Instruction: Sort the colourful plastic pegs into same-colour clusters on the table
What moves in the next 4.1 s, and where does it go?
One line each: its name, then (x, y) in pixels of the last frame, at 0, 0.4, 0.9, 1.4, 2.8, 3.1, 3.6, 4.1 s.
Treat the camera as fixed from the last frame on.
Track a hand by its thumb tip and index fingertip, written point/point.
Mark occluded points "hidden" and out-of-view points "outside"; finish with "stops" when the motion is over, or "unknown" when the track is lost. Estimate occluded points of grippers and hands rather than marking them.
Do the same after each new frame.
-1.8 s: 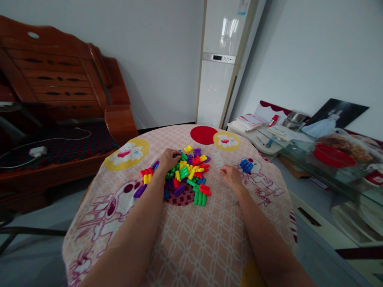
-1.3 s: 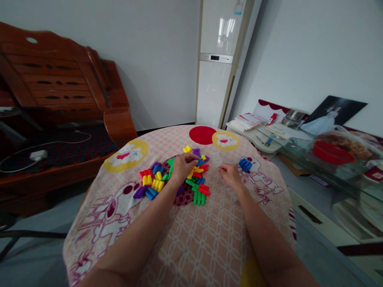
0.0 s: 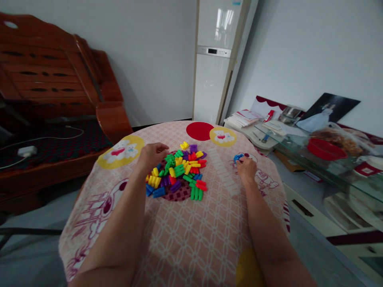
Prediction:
blue plastic peg: (154, 164) (155, 164) (182, 154) (203, 165) (235, 161) hidden hidden hidden
blue plastic peg: (198, 177) (198, 177) (198, 177) hidden (200, 174) (204, 172) (211, 168) (237, 160)
left hand: (168, 153)/(169, 151) (155, 167)/(155, 165) (181, 154)/(179, 153) (204, 164)/(202, 166) (200, 176)/(198, 174) (196, 171)/(197, 170) (207, 170)/(209, 166) (205, 169)/(207, 168)
right hand: (238, 160)/(238, 161) (229, 160)/(228, 159) (217, 161)/(217, 159) (203, 168)/(201, 164) (238, 155)/(236, 161) (218, 164)/(217, 167) (215, 168)/(215, 169) (238, 160)/(237, 161)

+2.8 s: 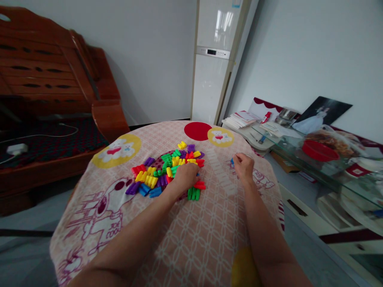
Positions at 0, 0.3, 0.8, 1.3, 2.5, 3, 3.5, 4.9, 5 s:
blue plastic peg: (197, 175) (202, 172) (209, 169) (234, 161) hidden hidden hidden hidden hidden
blue plastic peg: (144, 190) (144, 190) (144, 190) (144, 190) (144, 190) (144, 190) (144, 190) (207, 162) (206, 165)
blue plastic peg: (156, 192) (156, 192) (156, 192) (156, 192) (156, 192) (156, 192) (167, 193) hidden hidden
left hand: (198, 176)/(196, 174) (193, 172)/(194, 170) (204, 170)/(206, 166) (202, 169)/(205, 168) (159, 190)/(159, 188) (157, 198)/(157, 187) (163, 197)/(168, 185) (203, 163)/(204, 161) (204, 163)/(204, 162)
right hand: (235, 156)/(234, 161) (215, 165)/(214, 168) (212, 168)/(212, 169) (235, 160)/(234, 162) (210, 167)/(210, 171) (212, 166)/(212, 170) (212, 167)/(213, 170) (213, 165)/(212, 165) (212, 166)/(209, 162)

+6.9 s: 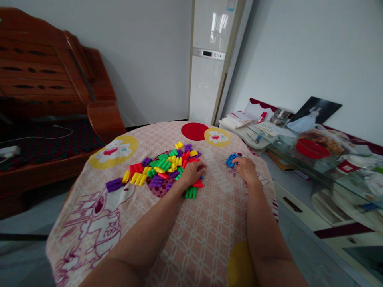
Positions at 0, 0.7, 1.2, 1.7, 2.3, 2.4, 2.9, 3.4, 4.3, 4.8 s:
blue plastic peg: hidden (204, 174) (203, 168) (213, 166) (233, 166) hidden hidden hidden hidden hidden
left hand: (204, 170)/(206, 168) (203, 167)/(207, 164) (199, 166)/(206, 163) (200, 167)/(206, 163) (200, 168)/(205, 165) (201, 169)/(205, 165) (200, 173)/(203, 174) (168, 162)/(172, 162) (190, 167)/(192, 157) (200, 165)/(201, 158)
right hand: (236, 165)/(231, 163) (204, 171)/(202, 169) (205, 171)/(204, 169) (214, 165)/(214, 167) (237, 167)/(234, 165) (237, 165)/(235, 164) (211, 167)/(210, 169) (211, 168)/(210, 171) (211, 168)/(210, 171) (207, 165)/(204, 160)

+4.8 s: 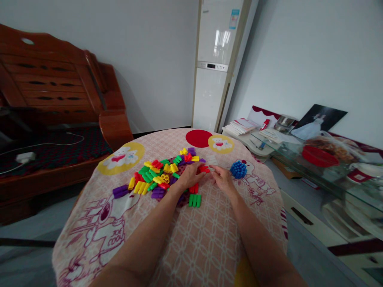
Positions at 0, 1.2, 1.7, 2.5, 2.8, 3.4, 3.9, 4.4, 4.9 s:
red plastic peg: (204, 169) (212, 170) (214, 170) (219, 164) stops
red plastic peg: hidden hidden hidden (187, 160) (187, 161) (213, 165) (216, 166) stops
left hand: (204, 172)/(206, 165) (207, 178)/(211, 176) (190, 165)/(193, 158) (187, 162)/(191, 159) (188, 162)/(191, 160) (208, 171)/(214, 168) (200, 167)/(203, 163) (187, 167)/(190, 167) (185, 177)/(191, 172)
right hand: (212, 173)/(208, 167) (209, 173)/(208, 173) (217, 171)/(216, 174) (221, 166)/(219, 169) (222, 167)/(222, 166) (215, 168)/(214, 173) (218, 168)/(218, 170) (219, 169)/(219, 170) (215, 170)/(214, 173)

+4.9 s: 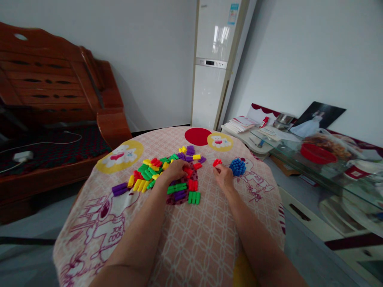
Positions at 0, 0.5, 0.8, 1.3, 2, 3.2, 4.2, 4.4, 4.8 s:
red plastic peg: (187, 170) (200, 167) (208, 170) (210, 168) (214, 165) hidden hidden hidden hidden
red plastic peg: (193, 185) (193, 185) (193, 185) (193, 185) (193, 185) (208, 167) (214, 167) stops
left hand: (185, 175)/(190, 170) (199, 169)/(200, 164) (202, 169)/(207, 166) (203, 171)/(211, 166) (189, 170)/(192, 170) (208, 165)/(203, 168) (198, 162)/(197, 162) (195, 161)/(195, 161) (196, 165)/(199, 163)
right hand: (214, 168)/(213, 170) (208, 172)/(206, 170) (208, 173)/(207, 173) (211, 170)/(213, 173) (213, 168)/(215, 171) (205, 173)/(207, 164) (219, 170)/(222, 165) (219, 170)/(221, 166) (220, 167)/(223, 163)

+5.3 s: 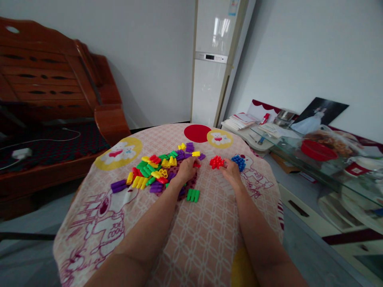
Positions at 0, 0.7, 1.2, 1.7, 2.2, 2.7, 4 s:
red plastic peg: (196, 164) (208, 167) (216, 166) hidden hidden hidden hidden
red plastic peg: (155, 159) (155, 159) (155, 159) (155, 159) (165, 151) hidden hidden
left hand: (196, 168)/(200, 165) (209, 169)/(208, 163) (193, 158)/(194, 155) (174, 155)/(176, 150) (167, 154)/(170, 149) (196, 162)/(199, 154) (161, 161)/(161, 156)
right hand: (221, 167)/(222, 159) (211, 166)/(209, 166) (221, 166)/(219, 166) (221, 163)/(221, 164) (224, 161)/(223, 163) stops

